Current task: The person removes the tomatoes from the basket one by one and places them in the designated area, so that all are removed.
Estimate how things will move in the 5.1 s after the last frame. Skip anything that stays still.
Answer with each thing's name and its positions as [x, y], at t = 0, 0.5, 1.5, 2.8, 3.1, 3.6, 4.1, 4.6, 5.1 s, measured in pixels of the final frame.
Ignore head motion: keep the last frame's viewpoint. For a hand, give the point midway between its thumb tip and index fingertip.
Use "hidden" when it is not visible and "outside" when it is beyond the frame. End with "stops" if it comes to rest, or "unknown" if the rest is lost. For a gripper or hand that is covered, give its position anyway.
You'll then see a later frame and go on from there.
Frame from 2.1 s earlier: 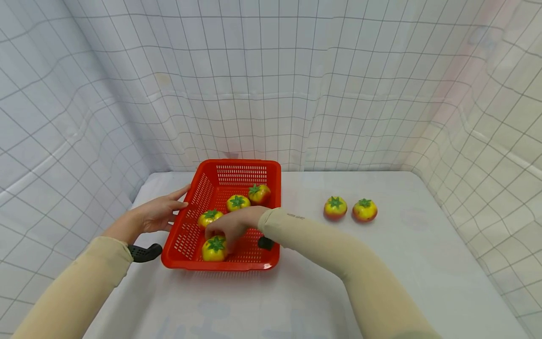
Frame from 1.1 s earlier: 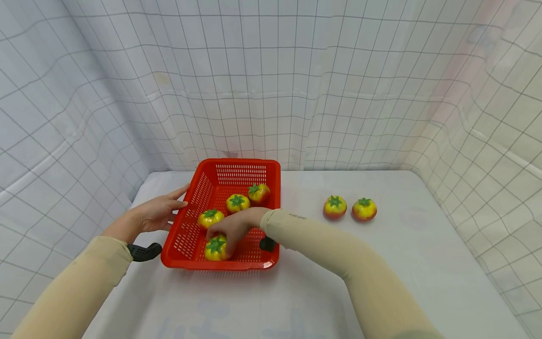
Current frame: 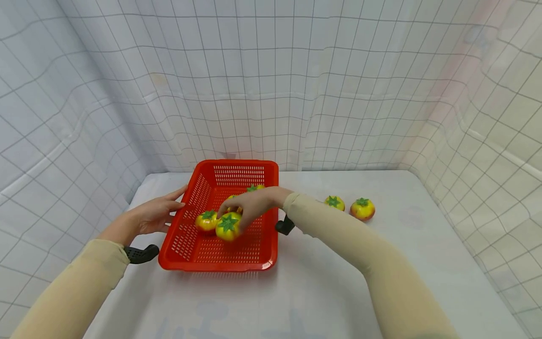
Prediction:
yellow-red tomato with green top: [229, 227] [246, 207] [287, 185] [341, 180] [350, 181] [369, 183] [382, 187] [391, 192] [393, 199]
right hand: [221, 226] [238, 206] [278, 184] [332, 179] [341, 180] [360, 182] [373, 187] [382, 191] [384, 199]

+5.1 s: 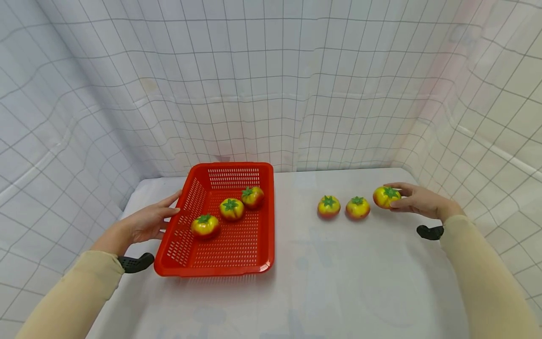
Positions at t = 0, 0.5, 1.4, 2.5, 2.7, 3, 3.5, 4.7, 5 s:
yellow-red tomato with green top: [387, 197] [387, 204] [388, 208] stops
right hand: [378, 197] [377, 204] [378, 206] [385, 207] [390, 204] [397, 196] [391, 186] [308, 182] [292, 183]

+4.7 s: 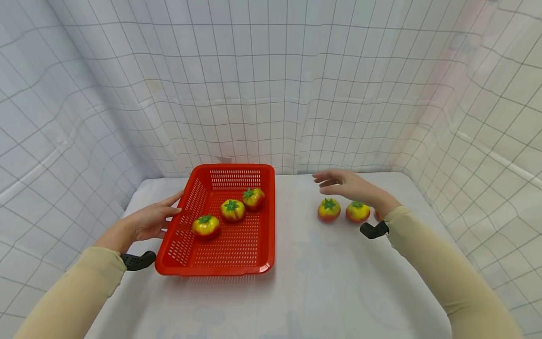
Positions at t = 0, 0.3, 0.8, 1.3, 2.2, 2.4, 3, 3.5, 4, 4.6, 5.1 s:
right hand: [308, 184] [293, 185] [272, 189] [249, 192] [218, 197] [215, 198] [204, 207] [199, 213] [196, 217] [196, 221] [197, 227]

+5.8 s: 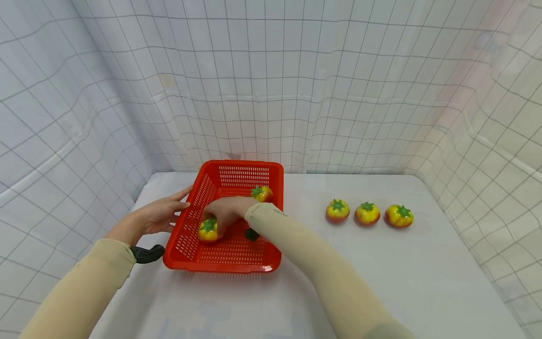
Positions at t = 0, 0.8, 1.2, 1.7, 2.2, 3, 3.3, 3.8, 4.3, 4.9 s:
yellow-red tomato with green top: [210, 230] [211, 223] [215, 221] [221, 217] [234, 209] [261, 199] [269, 198] [284, 199] [303, 200] [315, 207]
right hand: [202, 229] [202, 222] [207, 222] [211, 218] [225, 209] [252, 198] [260, 197] [274, 198] [294, 200] [305, 206]

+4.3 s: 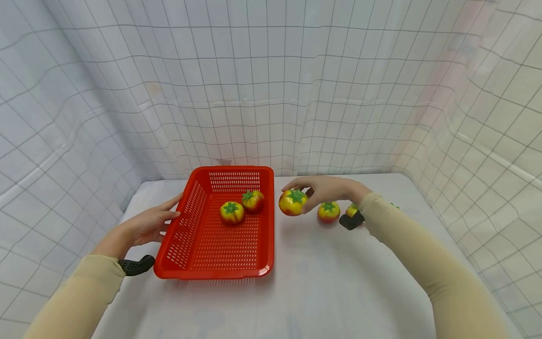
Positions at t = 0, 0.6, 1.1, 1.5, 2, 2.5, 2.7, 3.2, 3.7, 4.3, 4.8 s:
yellow-red tomato with green top: [293, 202] [305, 209] [312, 219] [319, 229] [327, 240] [332, 243] [333, 243] [334, 243] [334, 244] stops
right hand: [284, 202] [295, 208] [304, 219] [312, 229] [318, 239] [323, 241] [323, 242] [324, 242] [324, 241] [326, 241] [329, 243]

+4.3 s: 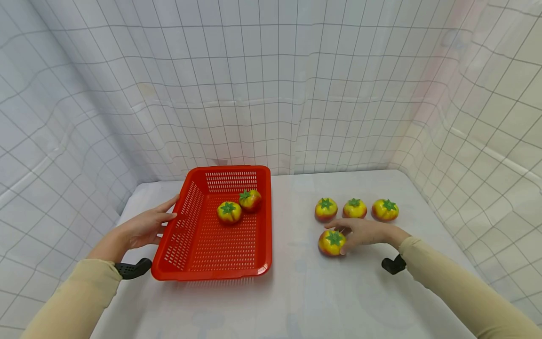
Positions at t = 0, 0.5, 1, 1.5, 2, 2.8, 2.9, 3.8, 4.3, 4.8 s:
right hand: [324, 239] [327, 241] [339, 233] [339, 219] [318, 207] [276, 202] [271, 201] [233, 205] [223, 204] [222, 202]

